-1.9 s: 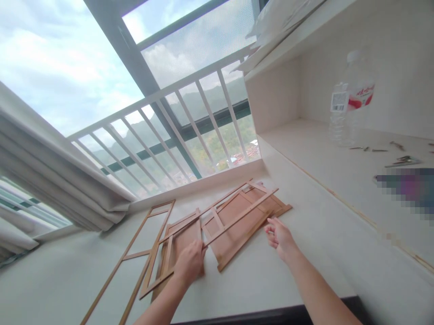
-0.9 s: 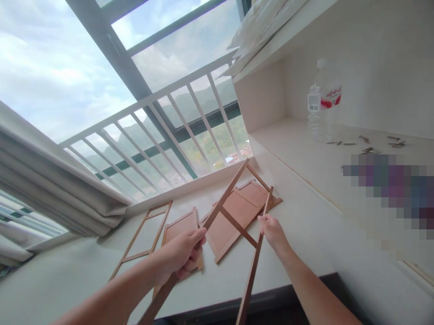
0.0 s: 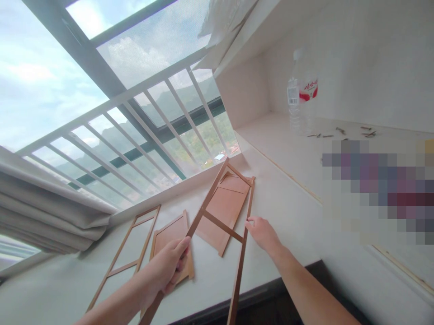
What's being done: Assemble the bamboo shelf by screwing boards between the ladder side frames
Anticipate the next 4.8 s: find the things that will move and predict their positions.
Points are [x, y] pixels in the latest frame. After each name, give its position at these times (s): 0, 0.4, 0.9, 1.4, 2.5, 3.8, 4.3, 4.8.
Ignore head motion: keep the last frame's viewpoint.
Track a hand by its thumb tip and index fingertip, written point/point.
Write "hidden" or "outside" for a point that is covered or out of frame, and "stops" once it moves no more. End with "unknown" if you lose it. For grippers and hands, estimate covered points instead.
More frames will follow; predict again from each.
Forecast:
bamboo ladder side frame: [207, 257] [207, 250] [207, 244] [194, 247] [220, 235] [231, 226] stops
bamboo shelf board: [218, 217] [218, 217] [218, 217] [218, 217] [218, 217] [176, 228] [143, 251] hidden
left hand: [195, 231]/[186, 253] [198, 217]/[193, 232] [193, 216]/[192, 225] [188, 213]/[187, 221] [208, 200]/[210, 208] [186, 239]/[188, 229] [67, 252]/[85, 243] unknown
right hand: [247, 222]/[247, 224] [235, 235]/[234, 228] [227, 251]/[226, 236] unknown

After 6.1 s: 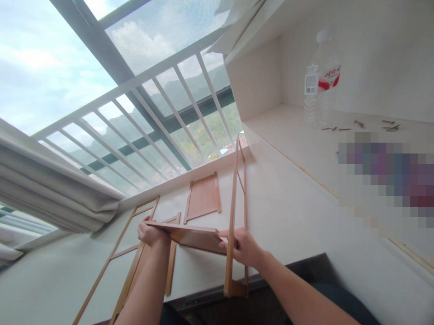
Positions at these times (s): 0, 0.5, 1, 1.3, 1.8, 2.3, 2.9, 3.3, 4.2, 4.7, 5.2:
bamboo ladder side frame: [237, 215] [236, 214] [237, 211] [237, 210] [237, 207] [239, 207] [239, 204] [240, 202] [240, 205] [244, 198] [244, 199]
bamboo shelf board: [190, 237] [193, 235] [192, 235] [190, 238] [190, 235] [191, 238] [189, 245] [188, 239] [185, 247] [187, 250] [188, 252]
left hand: [146, 224]/[150, 218] [147, 215]/[157, 213] [219, 235]/[219, 231] [223, 242]/[221, 238] [231, 240]/[216, 247] [232, 243]/[221, 249] [227, 242]/[223, 251] [229, 240]/[222, 249] [231, 243]/[221, 252] [233, 241]/[224, 251] [232, 239]/[224, 250]
right hand: [220, 246]/[219, 245] [222, 244]/[232, 247] [220, 242]/[228, 246] [218, 245]/[232, 247] [217, 244]/[235, 244] [219, 245]/[235, 246] [221, 247]/[235, 248] [221, 246]/[235, 246] [246, 216]/[240, 227] [249, 223]/[243, 222] [246, 221]/[241, 219]

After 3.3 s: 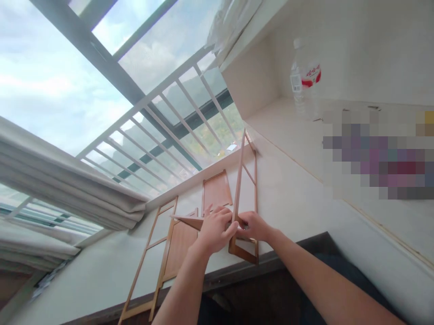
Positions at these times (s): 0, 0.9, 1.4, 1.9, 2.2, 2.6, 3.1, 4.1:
small metal screw: hidden hidden hidden hidden hidden [250, 212] [241, 215] [249, 224]
right hand: [232, 231]/[245, 231] [250, 205]/[247, 215] [255, 212]/[250, 211] [253, 210]/[248, 209] [246, 208]/[246, 208] [250, 207]/[248, 206] [250, 217]/[241, 220] [244, 224]/[251, 225]

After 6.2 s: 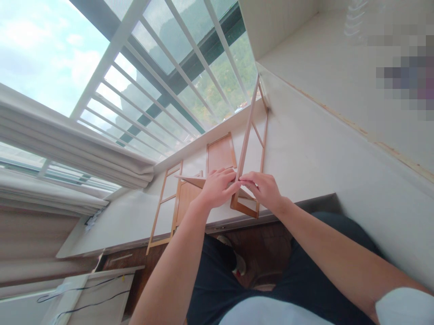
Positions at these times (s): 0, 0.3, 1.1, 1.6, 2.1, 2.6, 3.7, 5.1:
left hand: [243, 182]/[239, 186] [235, 179]/[236, 186] [232, 182]/[234, 182] [233, 181]/[235, 182] [234, 181]/[236, 182] [241, 190]/[241, 169] [242, 187]/[243, 166] [241, 187]/[242, 165]
right hand: [242, 183]/[239, 184] [241, 184]/[238, 184] [240, 185]/[240, 185] [239, 185]/[241, 185] [240, 185]/[243, 186] [240, 184]/[243, 187] [243, 183]/[244, 186] [239, 183]/[247, 191]

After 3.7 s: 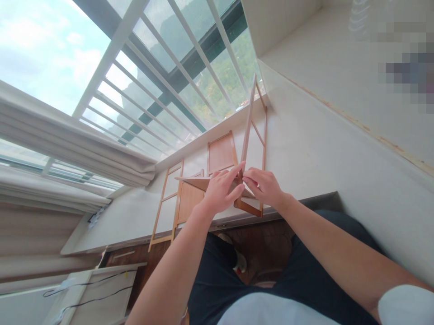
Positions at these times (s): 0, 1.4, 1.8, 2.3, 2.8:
right hand: [244, 180]/[245, 184] [241, 181]/[249, 189] [243, 182]/[241, 182] [244, 181]/[245, 184] [254, 168]/[254, 180]

